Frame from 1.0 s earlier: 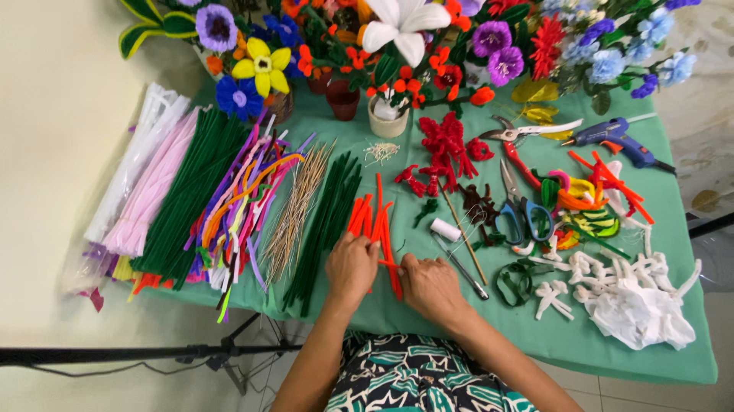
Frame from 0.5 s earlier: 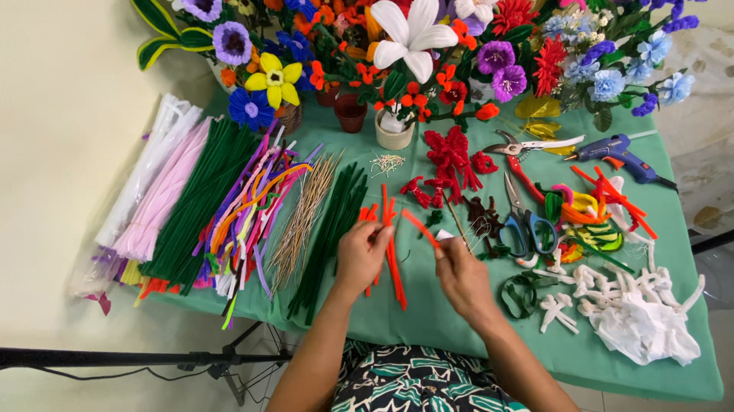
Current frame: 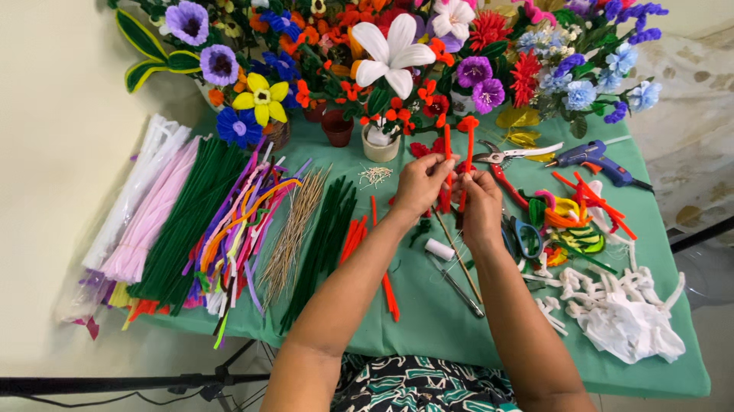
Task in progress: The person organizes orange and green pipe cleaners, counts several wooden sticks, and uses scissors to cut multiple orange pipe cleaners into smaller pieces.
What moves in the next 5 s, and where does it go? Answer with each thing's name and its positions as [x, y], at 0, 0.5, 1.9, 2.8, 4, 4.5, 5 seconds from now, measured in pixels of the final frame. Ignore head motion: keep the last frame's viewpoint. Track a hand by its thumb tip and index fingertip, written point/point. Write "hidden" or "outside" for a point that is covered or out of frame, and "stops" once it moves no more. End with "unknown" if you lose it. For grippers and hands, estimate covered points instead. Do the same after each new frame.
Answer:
short orange pipe cleaner: [468, 164] [430, 197] [396, 228] [385, 233] [400, 222] [405, 236] [415, 231]
short orange pipe cleaner: [447, 158] [425, 195] [393, 227] [380, 232] [396, 237] stops
left hand: [453, 163]/[454, 163] [433, 203]/[437, 201] [409, 234]/[415, 232] [389, 231]/[392, 226] [407, 237]/[405, 228] [407, 243]/[408, 234] [411, 250]/[406, 229]
right hand: [463, 177]/[462, 178] [434, 222]/[432, 222] [421, 250]/[415, 255] [418, 255]/[414, 253] [415, 251]/[418, 257] [446, 233]/[441, 228] [433, 243]/[420, 236]

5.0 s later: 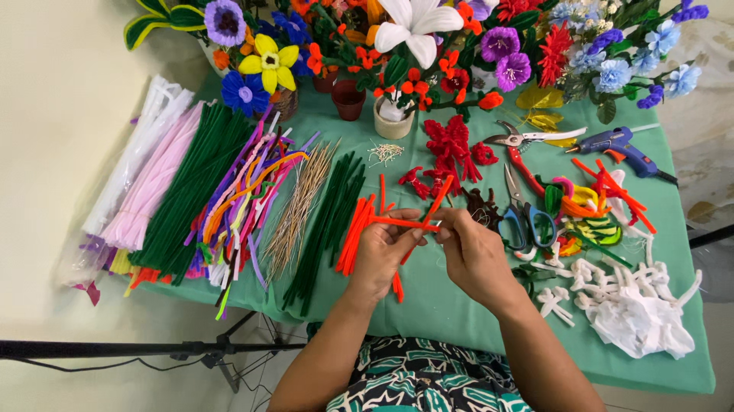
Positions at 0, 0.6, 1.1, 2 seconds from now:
short orange pipe cleaner: [429, 215] [426, 212] [420, 238] [411, 227]
right hand: [448, 229]/[435, 220] [440, 227]/[427, 211] [430, 232]/[424, 236] [430, 230]/[420, 231]

